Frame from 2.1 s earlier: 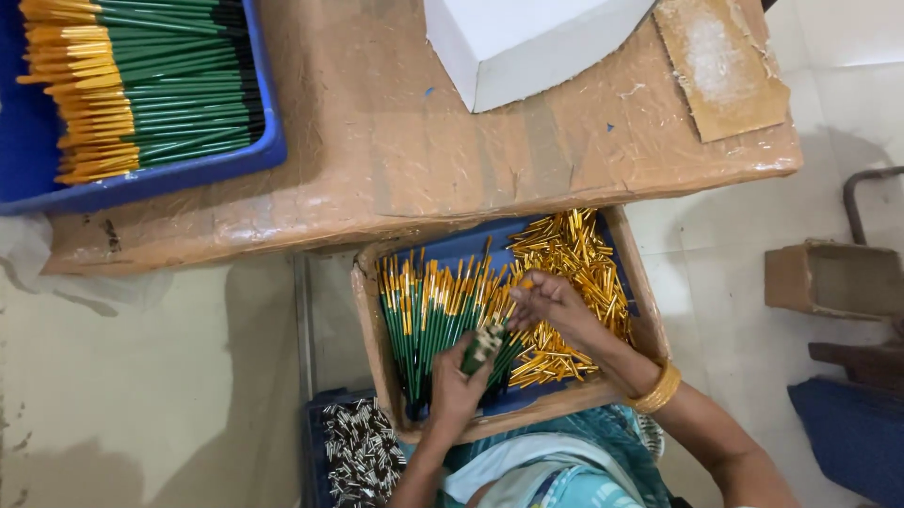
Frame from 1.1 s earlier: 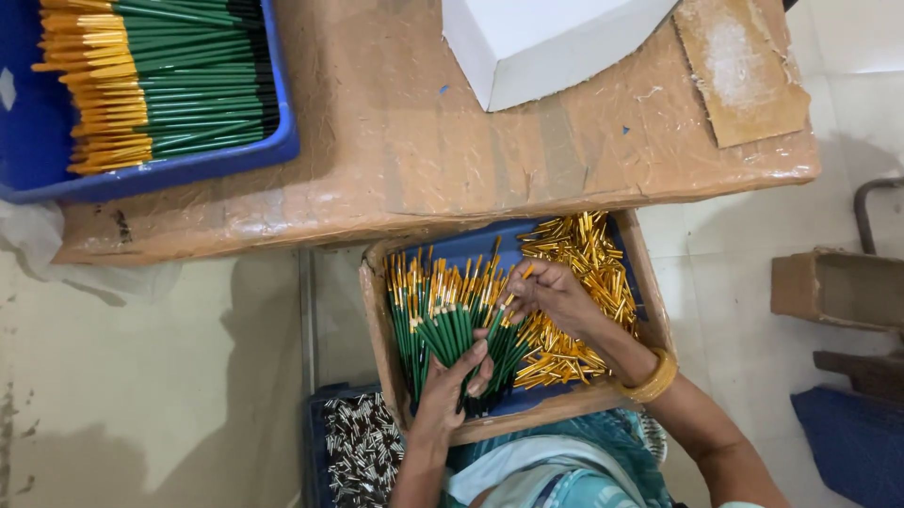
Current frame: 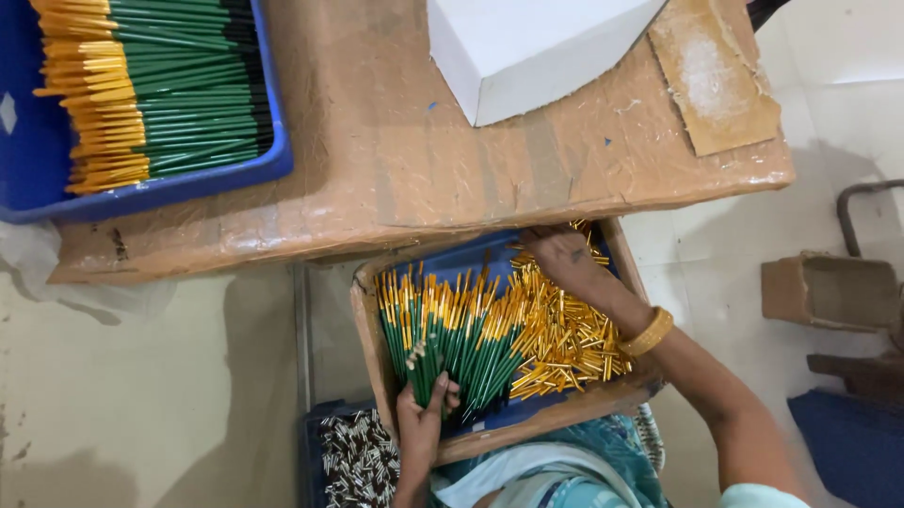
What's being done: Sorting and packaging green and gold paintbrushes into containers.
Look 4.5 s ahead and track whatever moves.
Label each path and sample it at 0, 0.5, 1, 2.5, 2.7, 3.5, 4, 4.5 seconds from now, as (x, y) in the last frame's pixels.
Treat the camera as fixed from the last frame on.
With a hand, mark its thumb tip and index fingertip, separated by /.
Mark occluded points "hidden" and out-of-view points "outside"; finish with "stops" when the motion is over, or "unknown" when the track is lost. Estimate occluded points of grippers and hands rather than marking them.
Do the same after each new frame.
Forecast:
bunch of green brush handles: (421, 374) (447, 350) (457, 370) (421, 373) (417, 367) (445, 348) (443, 371) (431, 348)
left hand: (444, 375)/(446, 371) (477, 355)/(483, 341) (465, 373)/(460, 362) (436, 373)/(435, 357) (435, 363)/(423, 342) (478, 356)/(482, 340) (459, 373)/(458, 359) (460, 356)/(463, 337)
right hand: (537, 247)/(521, 242) (514, 287)/(509, 292) (506, 292)/(503, 294) (525, 254)/(528, 256) (522, 245)/(511, 234) (514, 293)/(511, 299) (524, 266)/(503, 250) (503, 270)/(499, 269)

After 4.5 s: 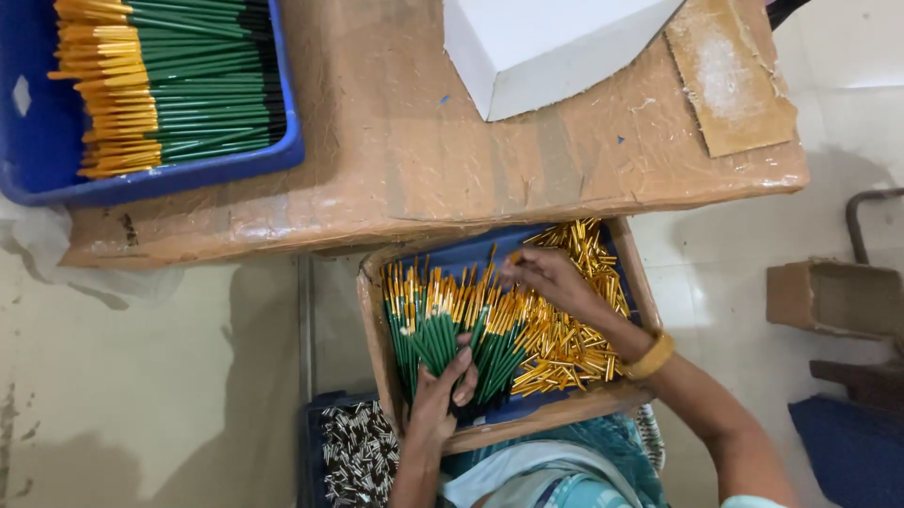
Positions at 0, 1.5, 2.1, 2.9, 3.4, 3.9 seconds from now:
bunch of green brush handles: (436, 347) (448, 346) (440, 342) (438, 360) (441, 332) (473, 322)
left hand: (465, 356)/(469, 337) (481, 352)/(482, 342) (431, 362)/(427, 317) (453, 368)/(457, 355) (470, 340)/(462, 321) (503, 328)/(507, 317)
right hand: (510, 271)/(506, 270) (516, 292)/(510, 296) (507, 384)/(485, 364) (518, 270)/(514, 260) (522, 253)/(525, 246) (558, 272)/(548, 277)

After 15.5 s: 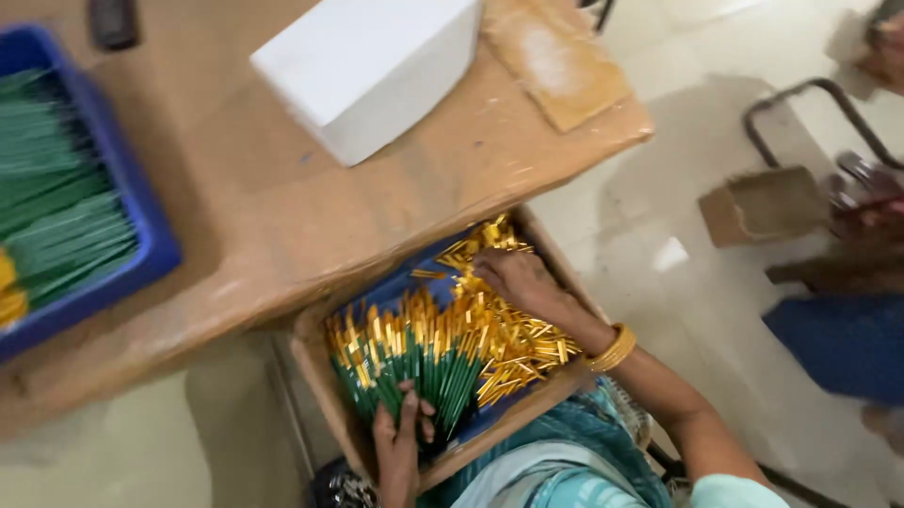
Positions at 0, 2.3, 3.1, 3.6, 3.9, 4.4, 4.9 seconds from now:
bunch of green brush handles: (391, 395) hidden (397, 343) (414, 370) (391, 372) (398, 353) (397, 372)
right hand: (475, 275)/(474, 266) (428, 258)/(429, 256) (448, 270)/(449, 278) (431, 289)/(444, 286) (438, 272)/(434, 269) (439, 286)/(437, 293) (433, 291)/(443, 287)

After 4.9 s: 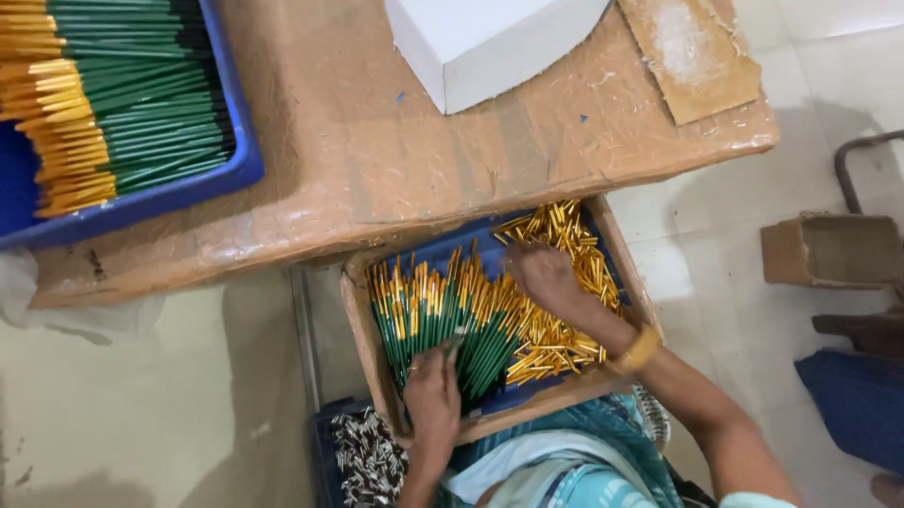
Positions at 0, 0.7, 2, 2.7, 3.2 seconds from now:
bunch of green brush handles: (451, 350) (474, 338) hidden hidden hidden
pile of green and gold paintbrushes: (441, 322) (441, 322) (441, 322) (450, 312) (462, 316)
left hand: (454, 356)/(458, 341) (467, 353)/(479, 338) (472, 330)/(399, 289) (466, 312)/(379, 286) (460, 329)/(447, 297)
right hand: (497, 273)/(506, 271) (501, 280)/(496, 288) (520, 291)/(519, 294) (501, 341)/(497, 316) (462, 334)/(468, 318)

